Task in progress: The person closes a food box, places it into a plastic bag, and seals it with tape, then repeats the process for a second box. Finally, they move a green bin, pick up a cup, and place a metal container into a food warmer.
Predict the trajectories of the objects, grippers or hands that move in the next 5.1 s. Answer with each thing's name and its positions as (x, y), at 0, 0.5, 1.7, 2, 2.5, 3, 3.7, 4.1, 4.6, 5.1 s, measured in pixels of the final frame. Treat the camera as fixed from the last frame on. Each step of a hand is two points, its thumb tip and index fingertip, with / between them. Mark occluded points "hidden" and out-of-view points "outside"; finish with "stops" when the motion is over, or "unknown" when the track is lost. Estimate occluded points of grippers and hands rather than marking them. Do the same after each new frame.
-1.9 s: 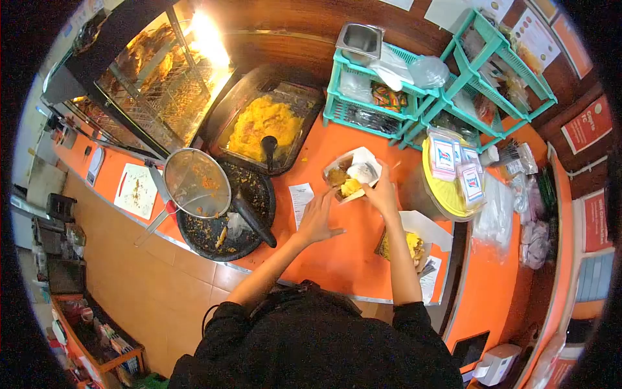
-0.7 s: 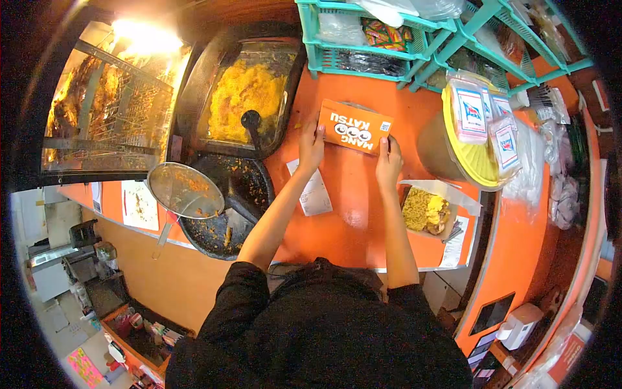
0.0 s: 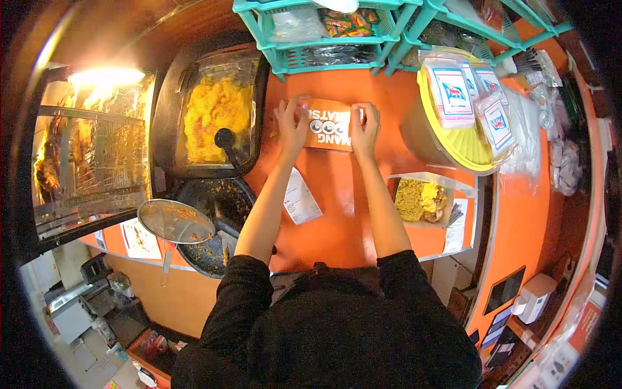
orange Mang Katsu food box: (328, 125) (332, 137) (321, 159) (323, 156) (353, 177) (354, 196) (342, 141) stops
clear plastic bag: hidden hidden hidden hidden hidden hidden (526, 141) (532, 147) (570, 257) (418, 299)
left hand: (304, 105)/(305, 99) (328, 111)/(324, 106) (357, 173)/(342, 145) (352, 171)/(336, 140) (383, 204)/(368, 169) (380, 234)/(377, 194) (367, 159)/(362, 126) (395, 182)/(396, 172) (516, 290)/(530, 253) (411, 352)/(430, 298)
right hand: (355, 108)/(355, 107) (356, 128)/(357, 123) (484, 149)/(481, 147) (483, 154)/(481, 154) (395, 196)/(402, 197) (385, 215)/(426, 176) (529, 152)/(532, 149) (547, 138)/(547, 135) (575, 265)/(571, 256) (446, 235)/(434, 228)

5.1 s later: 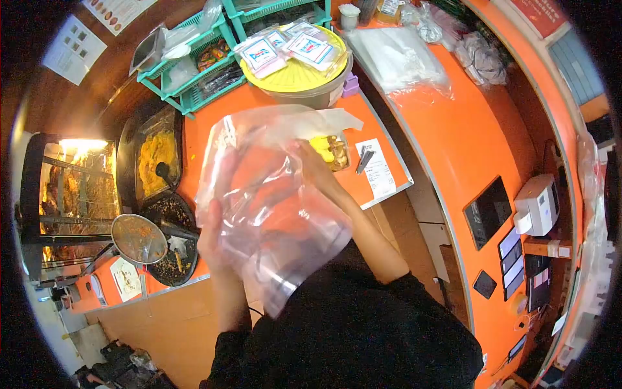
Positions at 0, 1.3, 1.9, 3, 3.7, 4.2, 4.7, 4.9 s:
clear plastic bag: (272, 204) (286, 232) (272, 202) (310, 182) (288, 211) (205, 224) (177, 256) (179, 241)
left hand: (202, 208)/(229, 168) (265, 219)/(258, 222) (239, 211)/(230, 212) (267, 194)/(254, 164) (255, 243)/(258, 218) (196, 295)/(188, 282) (162, 305)/(149, 305) (178, 298)/(166, 292)
right hand: (295, 146)/(291, 150) (259, 233)/(268, 226) (308, 183)/(317, 177) (331, 147)/(350, 143) (293, 162)/(317, 156) (224, 144)/(252, 130) (192, 183)/(200, 185) (185, 162)/(201, 159)

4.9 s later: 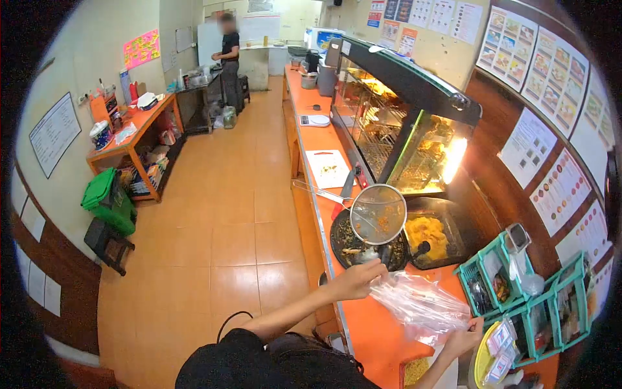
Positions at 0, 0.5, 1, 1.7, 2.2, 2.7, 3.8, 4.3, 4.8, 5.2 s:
clear plastic bag: (421, 304) (407, 325) (404, 332) (398, 338) (380, 338) (387, 331) (392, 333) (390, 334) stops
small clear plastic glove: hidden hidden hidden hidden hidden hidden (522, 265) (550, 254) (389, 336) hidden
left hand: (368, 282)/(382, 277) (365, 321)/(366, 308) (350, 319)/(354, 315) (373, 311)/(381, 311) (356, 315)/(371, 304) (360, 327)/(371, 313) (372, 333)/(366, 321) (366, 328)/(377, 314) (363, 335)/(370, 312) (353, 340)/(373, 312)
right hand: (466, 314)/(466, 326) (446, 315)/(447, 317) (442, 339)/(445, 331) (428, 357)/(442, 349) (394, 360)/(395, 360) (411, 349)/(416, 345) (525, 263)/(529, 265) (560, 249)/(559, 251) (389, 343)/(389, 337) (432, 321)/(436, 289)

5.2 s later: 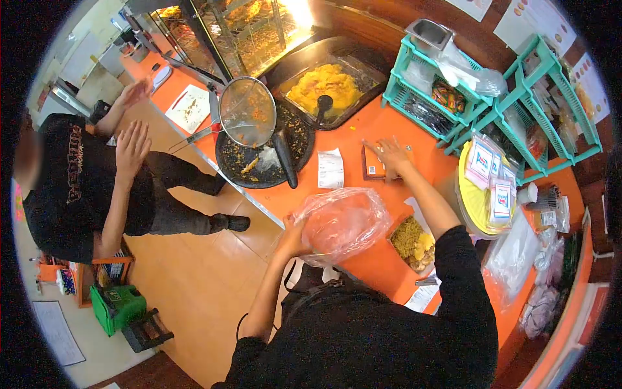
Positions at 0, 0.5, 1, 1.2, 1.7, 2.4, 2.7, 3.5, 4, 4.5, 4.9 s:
orange Mang Katsu food box: (386, 161) (319, 200) (331, 222) (350, 227) (346, 246) (336, 237) (331, 244) (349, 222) (363, 234) (340, 250) (335, 227)
clear plastic bag: (340, 224) (346, 237) (337, 223) (335, 231) (338, 248) (331, 236) (316, 241) (319, 224) (346, 225) (336, 225) (324, 217)
left hand: (313, 252)/(310, 212) (310, 254)/(318, 219) (299, 239)/(303, 198) (269, 222)/(298, 187) (282, 210)/(292, 224) (287, 227)/(317, 214) (278, 257)/(270, 213) (320, 207)/(319, 205) (341, 210)/(330, 204) (330, 238)/(330, 231) (326, 222)/(326, 225)
right hand: (388, 174)/(365, 140) (322, 224)/(326, 162) (347, 233)/(341, 213) (375, 251)/(392, 241) (398, 263)/(400, 255) (333, 246)/(363, 202) (328, 237)/(329, 220) (321, 249)/(322, 224) (373, 264)/(397, 222) (419, 276)/(407, 282) (536, 199)/(537, 196)

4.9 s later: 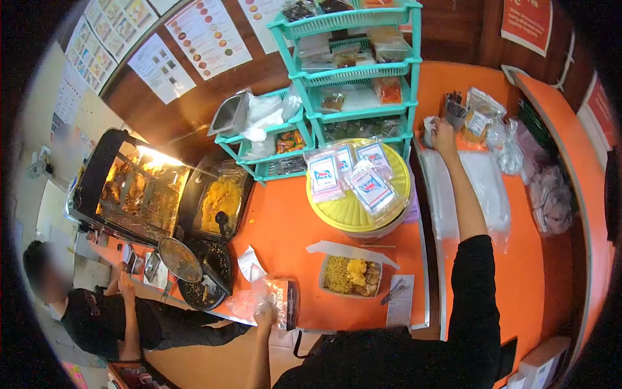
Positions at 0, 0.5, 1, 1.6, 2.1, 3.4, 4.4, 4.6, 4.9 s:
clear plastic bag: (264, 301) (269, 301) (273, 294) (275, 293) (264, 300) (272, 299) stops
right hand: (434, 131)/(433, 126) (437, 101)/(437, 96) (277, 308)/(277, 305) (278, 310)/(277, 305) (272, 308)/(273, 307) (272, 301)/(274, 299) (278, 303)/(274, 299) (272, 303)/(269, 297) (278, 309)/(272, 305)

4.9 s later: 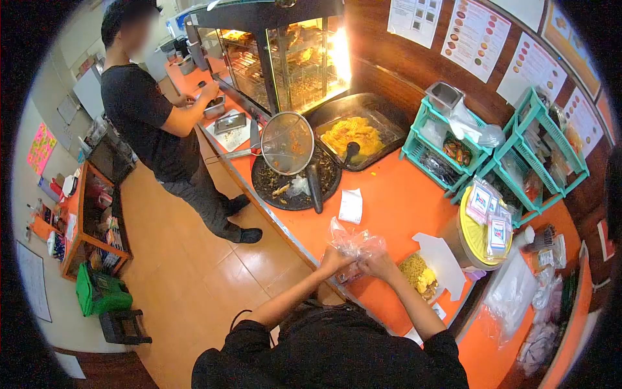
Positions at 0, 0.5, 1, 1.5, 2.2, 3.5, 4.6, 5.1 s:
orange Mang Katsu food box: (354, 263) (367, 250) (416, 218) (416, 218) (416, 218) (409, 212) (406, 213) (402, 218)
clear plastic bag: (353, 248) (362, 237) (412, 209) (412, 209) (412, 209) (402, 205) stops
white paper receipt: (351, 206) (351, 206) (351, 206) (351, 206) (351, 206) (351, 206) (383, 219) (382, 218)
left hand: (356, 256)/(351, 243) (370, 236)/(369, 229) (444, 212)/(442, 198) (485, 278)/(479, 283) (472, 278)/(467, 275) (338, 205)/(336, 203) (383, 200)/(379, 199) (390, 200)/(391, 195)
right hand: (360, 260)/(358, 253) (396, 267)/(398, 266) (487, 278)/(489, 277) (484, 299)/(477, 304) (462, 312)/(459, 312) (373, 213)/(377, 217) (396, 224)/(400, 229) (386, 235)/(396, 233)

